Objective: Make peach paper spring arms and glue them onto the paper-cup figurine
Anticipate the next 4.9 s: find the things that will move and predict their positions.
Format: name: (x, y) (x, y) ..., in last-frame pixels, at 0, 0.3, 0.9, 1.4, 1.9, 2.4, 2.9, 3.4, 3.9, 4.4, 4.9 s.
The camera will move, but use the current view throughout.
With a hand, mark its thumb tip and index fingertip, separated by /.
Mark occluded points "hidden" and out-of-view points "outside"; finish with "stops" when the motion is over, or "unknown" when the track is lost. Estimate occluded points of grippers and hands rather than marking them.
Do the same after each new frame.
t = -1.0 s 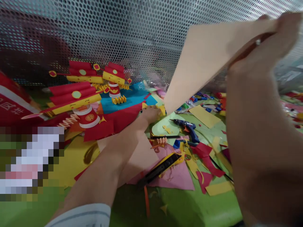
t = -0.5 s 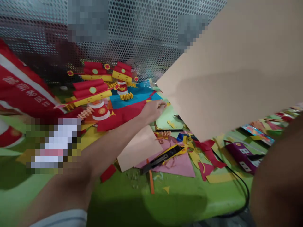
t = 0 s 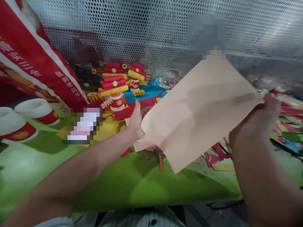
large peach paper sheet: (199, 113) (184, 129) (156, 127) (150, 124) (150, 126) (149, 125) (149, 123) (152, 124) (162, 116) (169, 103) (159, 120)
black and yellow utility knife: hidden hidden hidden (176, 143) (194, 140) (197, 140) (202, 140) stops
small peach paper piece: (141, 139) (141, 139) (141, 139) (141, 139) (141, 139) (141, 139) (141, 139) (141, 139) (141, 139) (154, 130) (157, 138)
left hand: (145, 100)/(158, 108) (149, 126)/(152, 123) (139, 115)/(141, 104) (159, 150)/(159, 143) (154, 147)/(153, 147) (155, 147)/(154, 145) (157, 149)/(157, 144) (148, 146)/(155, 143) (167, 162)/(173, 156) (158, 150)/(158, 145) unknown
right hand: (268, 93)/(250, 87) (232, 110)/(227, 108) (187, 126)/(193, 131) (175, 145)/(175, 140) (188, 140)/(187, 138) (176, 145)/(171, 141) (170, 142)/(169, 144) (172, 141)/(170, 137) (183, 130)/(181, 130) (191, 126)/(186, 118) (176, 136)/(167, 131)

